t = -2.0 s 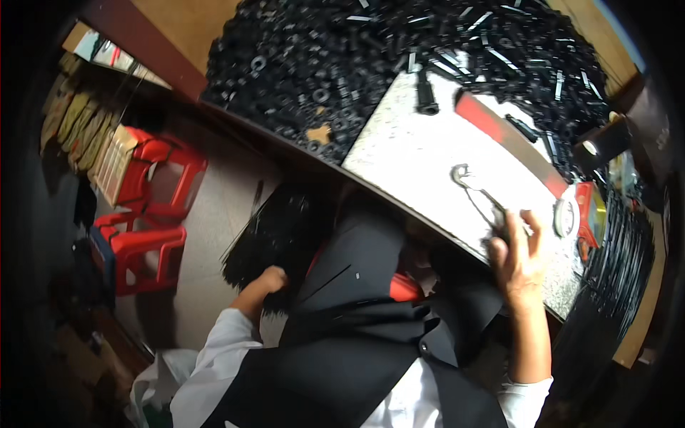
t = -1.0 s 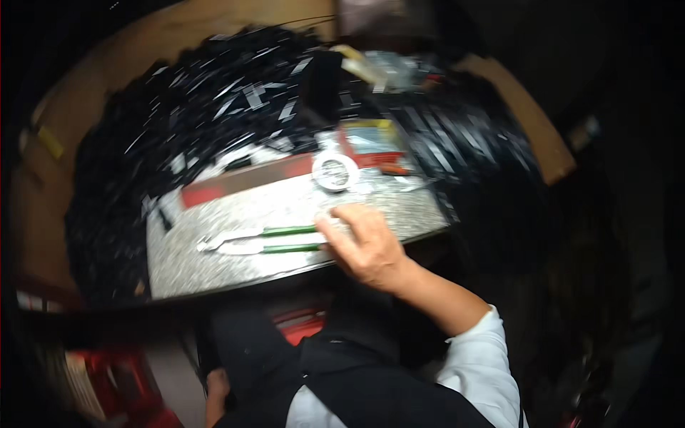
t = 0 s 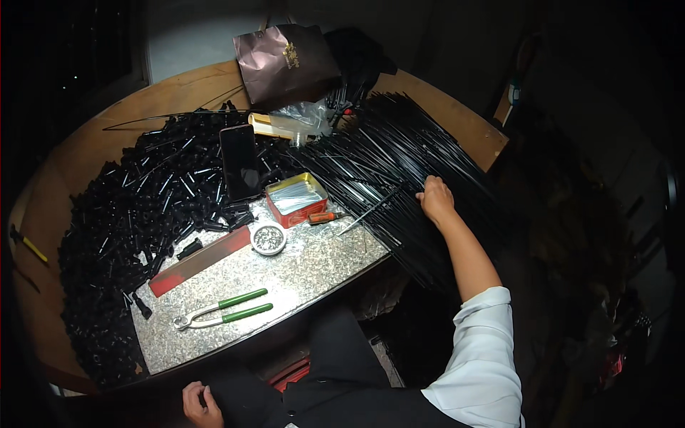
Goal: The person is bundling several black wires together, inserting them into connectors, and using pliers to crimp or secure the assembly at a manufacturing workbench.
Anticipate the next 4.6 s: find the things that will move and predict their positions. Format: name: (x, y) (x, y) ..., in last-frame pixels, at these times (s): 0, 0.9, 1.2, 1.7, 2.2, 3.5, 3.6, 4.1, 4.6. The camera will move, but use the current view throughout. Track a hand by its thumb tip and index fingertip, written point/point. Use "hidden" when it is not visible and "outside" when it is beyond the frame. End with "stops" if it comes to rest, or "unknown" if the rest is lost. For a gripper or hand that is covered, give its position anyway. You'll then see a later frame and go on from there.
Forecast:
bundle of black wire ribs: (423, 190) (433, 155) (453, 110) (384, 83) (222, 176) (142, 265) (139, 269) (137, 279) (143, 284)
left hand: (206, 390)/(203, 390) (257, 318)/(246, 302) (266, 309)/(257, 293) (265, 302)/(250, 285) (218, 260)/(138, 215) (180, 260)/(103, 249) (163, 262)/(88, 257) (121, 258)/(110, 256) (135, 264)/(113, 254)
right hand: (420, 196)/(429, 188) (431, 164)/(440, 157) (444, 117)/(453, 124) (382, 96)/(390, 111) (242, 177)/(250, 190) (161, 290)/(158, 261) (162, 298)/(156, 266) (176, 279)/(183, 285) (156, 269)/(157, 262)

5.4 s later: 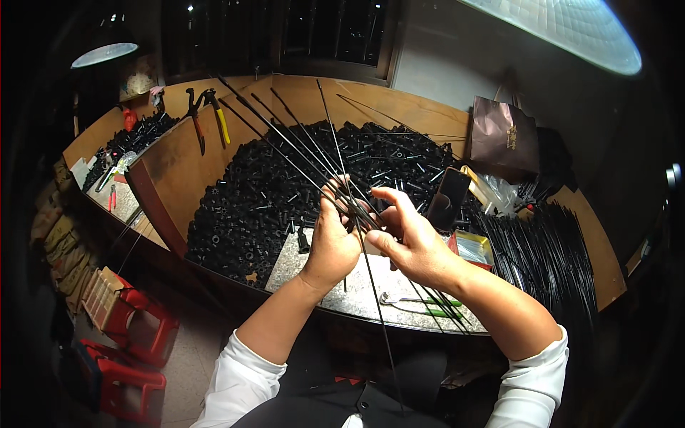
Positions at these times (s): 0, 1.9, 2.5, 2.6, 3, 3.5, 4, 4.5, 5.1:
green-handled pliers: (423, 306) (423, 306) (423, 306) (423, 306) (423, 306) (413, 304) (410, 305) (432, 309) (446, 312)
bundle of black wire ribs: (359, 214) (369, 222) (357, 298) (354, 301) (364, 293) (368, 287) stops
left hand: (369, 220)/(347, 177) (378, 216)/(380, 209) (363, 308)/(385, 292) (356, 328)/(384, 303) (360, 337)/(377, 300) (366, 348)/(385, 304) (371, 343)/(383, 306) (363, 324)/(384, 295) (374, 333)/(384, 289)
right hand: (371, 235)/(372, 193) (407, 295)/(396, 299) (370, 350)/(372, 351) (364, 350)/(367, 350) (366, 352)/(365, 347) (418, 315)/(420, 300) (406, 320)/(409, 305) (433, 311)/(434, 295) (385, 250)/(381, 242)

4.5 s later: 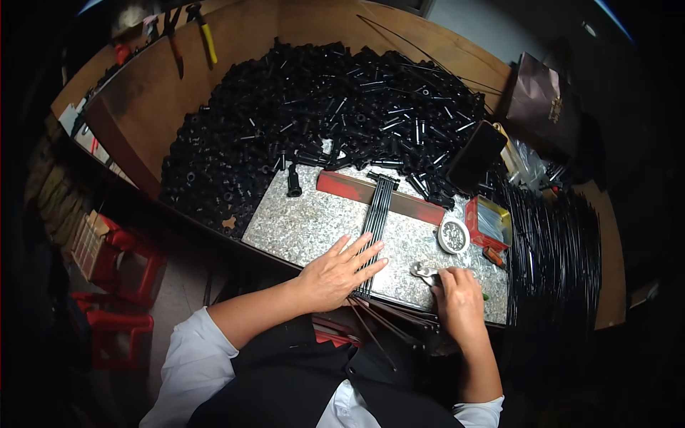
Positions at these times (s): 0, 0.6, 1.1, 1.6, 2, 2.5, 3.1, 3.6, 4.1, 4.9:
left hand: (355, 289)/(385, 260) (367, 303)/(386, 253) (366, 303)/(386, 251) (370, 301)/(385, 249) (369, 302)/(384, 248) (369, 302)/(383, 248) (369, 302)/(384, 247) (368, 313)/(386, 255) (367, 305)/(378, 262) (363, 301)/(376, 258)
right hand: (437, 287)/(442, 270) (394, 204)/(390, 194) (390, 187)/(395, 186) (390, 175)/(401, 181) (388, 172)/(400, 179) (388, 171)/(399, 178) (390, 170)/(399, 176) (447, 169)/(452, 172) (487, 222)/(489, 220) (500, 220)/(500, 215)

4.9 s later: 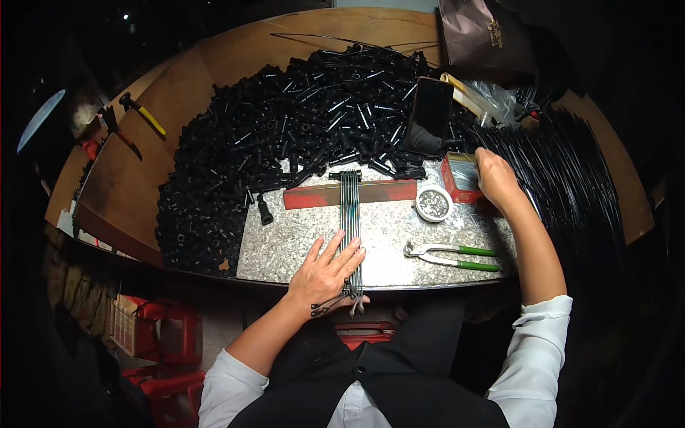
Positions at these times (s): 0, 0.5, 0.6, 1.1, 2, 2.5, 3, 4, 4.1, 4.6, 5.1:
right hand: (483, 169)/(480, 163) (387, 183)/(384, 178) (386, 183)/(379, 175) (388, 184)/(378, 172) (381, 183)/(376, 177) (383, 181)/(373, 170) (381, 183)/(373, 173) (378, 183)/(372, 177) (378, 183)/(372, 177) (382, 177)/(379, 172) (377, 180)/(377, 177)

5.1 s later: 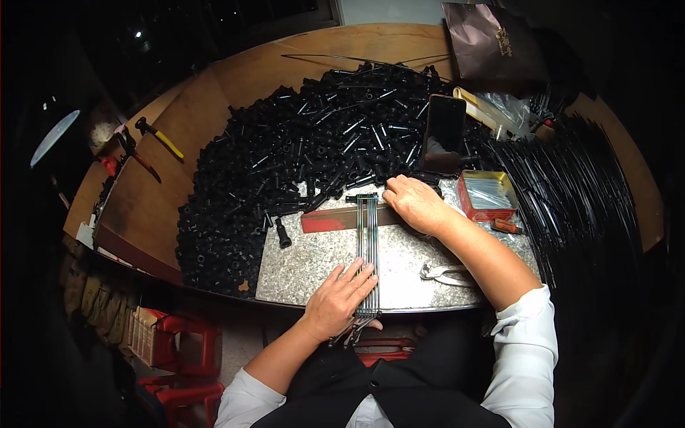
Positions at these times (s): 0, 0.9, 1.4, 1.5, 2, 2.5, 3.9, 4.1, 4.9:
left hand: (381, 324)/(375, 277) (368, 322)/(384, 278) (374, 322)/(382, 272) (374, 323)/(382, 273) (377, 317)/(379, 275) (380, 316)/(377, 274) (364, 302)/(380, 274) (366, 302)/(379, 273) (380, 313)/(379, 273)
right hand: (394, 202)/(394, 199) (490, 182)/(489, 181) (502, 194)/(500, 190) (492, 185)/(490, 179) (409, 200)/(400, 191) (404, 201)/(401, 193) (401, 200)/(392, 191) (399, 200)/(393, 193) (394, 198)/(380, 189)

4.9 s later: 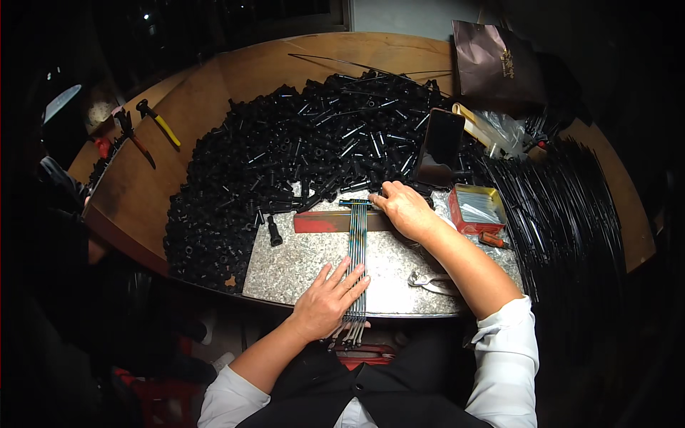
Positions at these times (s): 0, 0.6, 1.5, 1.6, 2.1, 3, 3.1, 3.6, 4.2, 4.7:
bundle of black wire ribs: (358, 265) (359, 266) (357, 268) (353, 266) (348, 283) (352, 301) stops
thin silver wire: hidden hidden hidden (484, 191) (470, 213) (396, 307) (392, 304) (393, 305) (389, 307) (398, 315)
left hand: (367, 317)/(368, 278) (352, 308)/(368, 278) (367, 339)/(371, 280) (365, 344)/(372, 279) (375, 343)/(389, 309) (378, 316)/(384, 302) (377, 316)/(385, 299) (377, 319)/(383, 303) (374, 321)/(383, 304) (382, 334)/(388, 309)
right hand: (387, 206)/(373, 196) (397, 204)/(374, 190) (486, 195)/(491, 194) (488, 192)/(494, 191) (451, 287)/(452, 283) (429, 312)/(418, 306) (430, 311)/(415, 305) (434, 312)/(412, 305) (431, 316)/(408, 309) (435, 312)/(418, 307)

